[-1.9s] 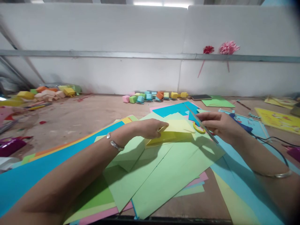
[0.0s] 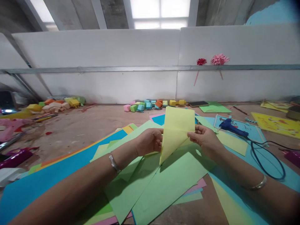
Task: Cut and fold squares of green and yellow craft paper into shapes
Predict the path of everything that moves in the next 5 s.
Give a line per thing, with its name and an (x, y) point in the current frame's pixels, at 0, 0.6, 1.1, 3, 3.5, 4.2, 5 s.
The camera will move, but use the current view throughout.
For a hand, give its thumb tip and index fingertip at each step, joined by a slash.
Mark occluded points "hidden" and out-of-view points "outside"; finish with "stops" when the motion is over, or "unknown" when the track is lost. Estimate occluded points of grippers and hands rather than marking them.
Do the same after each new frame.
yellow craft paper sheet: (176, 130) (174, 134) (170, 138) (169, 146) (168, 143) (168, 151) (169, 149)
left hand: (170, 143)/(176, 139) (173, 137)/(171, 137) (167, 139)/(165, 138) (164, 151)/(167, 155) (166, 158)/(167, 163) (170, 215)/(165, 212) (162, 157)/(166, 159)
right hand: (186, 132)/(188, 130) (185, 130)/(189, 129) (188, 132)/(183, 130) (183, 146)/(185, 155) (184, 141)/(185, 148) (185, 142)/(187, 151) (184, 145)/(187, 153)

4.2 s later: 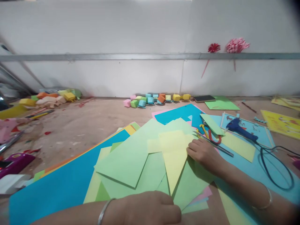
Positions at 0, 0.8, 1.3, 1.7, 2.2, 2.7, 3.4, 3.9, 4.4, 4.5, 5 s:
yellow craft paper sheet: (174, 157) (175, 154) (172, 149) (171, 146) (173, 146) (174, 146) (173, 147) (174, 146) (167, 145) stops
metal craft knife: (216, 144) (216, 144) (216, 144) (216, 144) (216, 144) (216, 144) (210, 142) (208, 145) (195, 142) (195, 144) (192, 145)
left hand: outside (168, 163)/(172, 164) (165, 155)/(161, 142) (165, 154)/(155, 130) (170, 155)/(170, 157) (171, 160)/(170, 159) (157, 162)/(161, 166) (167, 156)/(174, 147) (161, 155)/(165, 141) (161, 155)/(166, 141) (162, 155)/(167, 144)
right hand: (191, 147)/(193, 155) (190, 150)/(192, 157) (189, 150)/(192, 154) (189, 151)/(194, 154) (190, 151)/(191, 157) (192, 163)/(192, 168) (219, 145)/(217, 145) (220, 145)/(216, 147) (199, 143)/(193, 144) (197, 143)/(191, 144) (198, 145)/(188, 144)

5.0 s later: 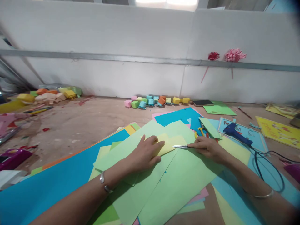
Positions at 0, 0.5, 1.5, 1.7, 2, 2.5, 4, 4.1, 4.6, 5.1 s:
yellow craft paper sheet: (166, 146) (171, 147) (172, 147) (174, 148) (177, 152) (177, 152) hidden (176, 152) stops
metal craft knife: (190, 147) (186, 151) (183, 153) (185, 155) (188, 157) (187, 157) (183, 160) (182, 161) (175, 165) (173, 167)
left hand: (161, 156)/(166, 145) (165, 150)/(170, 146) (165, 151)/(170, 143) (168, 155)/(172, 146) (169, 158)/(175, 149) (167, 157)/(174, 151) unknown
right hand: (196, 147)/(186, 146) (195, 149)/(183, 152) (191, 154)/(180, 155) (194, 155)/(183, 156) (197, 155)/(187, 157) (194, 157)/(188, 162) (191, 162)/(183, 166) (190, 163)/(182, 167) (181, 167)/(188, 172) (174, 167)/(181, 174)

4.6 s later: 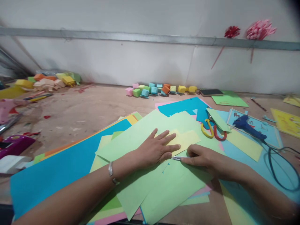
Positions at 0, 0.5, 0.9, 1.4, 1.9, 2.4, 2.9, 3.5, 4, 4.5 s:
yellow craft paper sheet: (180, 144) (180, 144) (180, 144) (176, 145) (152, 120) (141, 118) (133, 141) stops
metal craft knife: (180, 159) (178, 161) (178, 162) (199, 132) (201, 136) (218, 117) (212, 129) (191, 134) (232, 123) (257, 108)
yellow paper offcut: hidden hidden hidden (167, 147) (167, 147) (167, 147) (167, 147) (181, 154) (209, 132) (222, 120)
left hand: (172, 153)/(180, 148) (172, 154)/(180, 148) (172, 154)/(180, 148) (169, 153)/(175, 141) (151, 119)/(149, 123) (141, 118)/(142, 117) (162, 140)/(160, 130) (173, 158)/(175, 149) (172, 160)/(174, 144) (171, 158)/(175, 144)
right hand: (186, 160)/(193, 166) (178, 161)/(186, 167) (182, 165)/(186, 169) (203, 138)/(192, 128) (196, 138)/(193, 138) (211, 123)/(206, 122) (204, 130)/(202, 128) (185, 149)/(190, 138) (218, 126)/(217, 128) (247, 113)/(251, 115)

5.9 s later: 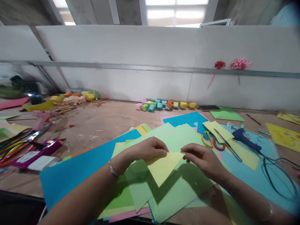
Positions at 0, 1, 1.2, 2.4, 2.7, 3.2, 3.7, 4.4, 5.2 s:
yellow craft paper sheet: (163, 166) (172, 144) (169, 155) (171, 161) (170, 162) (171, 155) (174, 155) (177, 137) (170, 111)
left hand: (168, 153)/(167, 157) (167, 136)/(163, 146) (167, 138)/(163, 145) (167, 144)/(165, 142) (167, 142)/(166, 137) (164, 141)/(165, 137) (165, 146)/(166, 135) (185, 154)/(179, 152) (180, 120)/(176, 120)
right hand: (185, 154)/(181, 150) (187, 145)/(186, 143) (185, 154)/(181, 146) (188, 148)/(190, 152) (186, 151)/(190, 155) (188, 148)/(188, 149) (190, 147)/(190, 149) (199, 134)/(197, 135) (213, 141)/(215, 139)

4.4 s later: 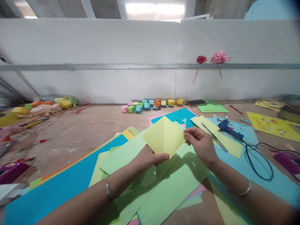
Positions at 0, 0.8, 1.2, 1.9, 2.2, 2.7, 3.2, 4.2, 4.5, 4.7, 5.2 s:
yellow craft paper sheet: (165, 137) (155, 110) (150, 110) (154, 115) (161, 124) (172, 140) (171, 144) (158, 131) (157, 130) stops
scissors with red and yellow handles: (200, 134) (201, 134) (203, 122) (185, 136) (192, 133) (190, 134) (190, 135) (193, 132) (191, 133) (190, 135) (190, 137)
left hand: (171, 155)/(166, 153) (165, 119)/(161, 120) (164, 118)/(159, 118) (172, 123)/(165, 127) unknown
right hand: (184, 131)/(183, 133) (201, 135)/(203, 133) (204, 129)/(196, 120) (179, 146)/(182, 132) (181, 140)/(189, 129) (186, 141)/(186, 129) (185, 141)/(185, 131) (185, 148)/(190, 126) (184, 147)/(187, 128) stops

